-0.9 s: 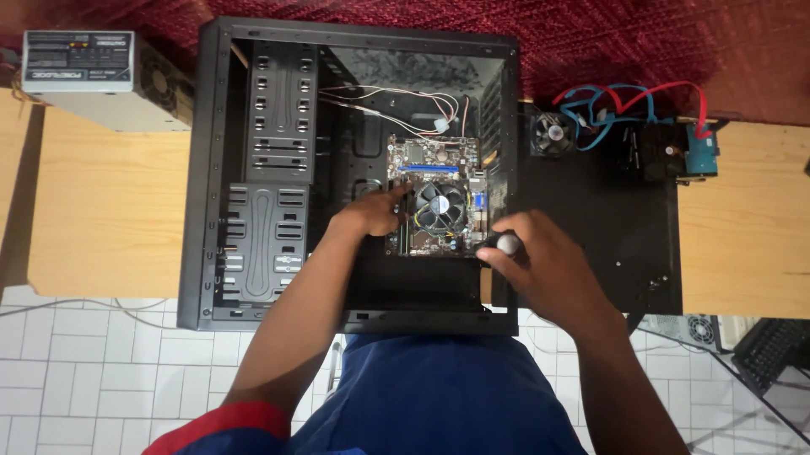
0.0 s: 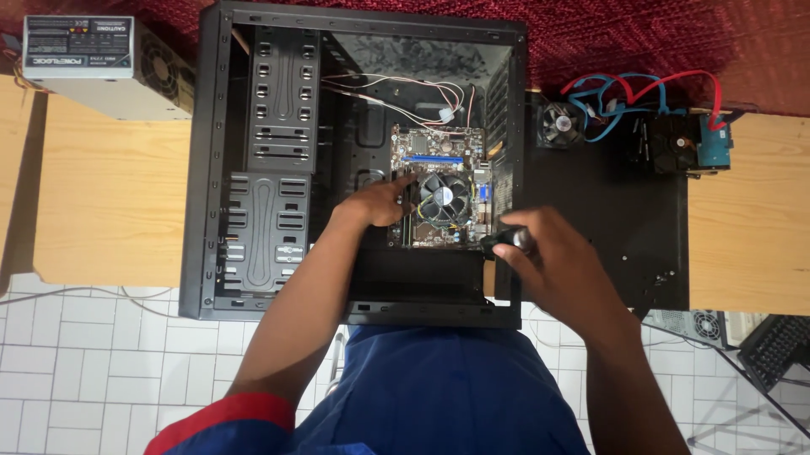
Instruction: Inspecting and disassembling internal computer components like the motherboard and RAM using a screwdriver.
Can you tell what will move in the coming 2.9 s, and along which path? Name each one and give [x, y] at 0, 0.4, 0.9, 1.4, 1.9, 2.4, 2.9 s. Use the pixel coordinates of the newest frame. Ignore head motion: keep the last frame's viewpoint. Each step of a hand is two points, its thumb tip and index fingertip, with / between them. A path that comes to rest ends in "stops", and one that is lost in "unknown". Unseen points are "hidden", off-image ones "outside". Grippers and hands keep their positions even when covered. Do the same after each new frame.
screwdriver with dark handle and silver cap: [509, 240] [502, 246] [497, 251] [501, 256] [505, 248] [510, 242] [508, 238]
right hand: [497, 248]/[504, 222] [522, 260]/[496, 240] [494, 257]/[494, 242] [513, 272]/[493, 240] [497, 256]/[495, 240] [519, 249]/[495, 227] [506, 250]/[504, 230]

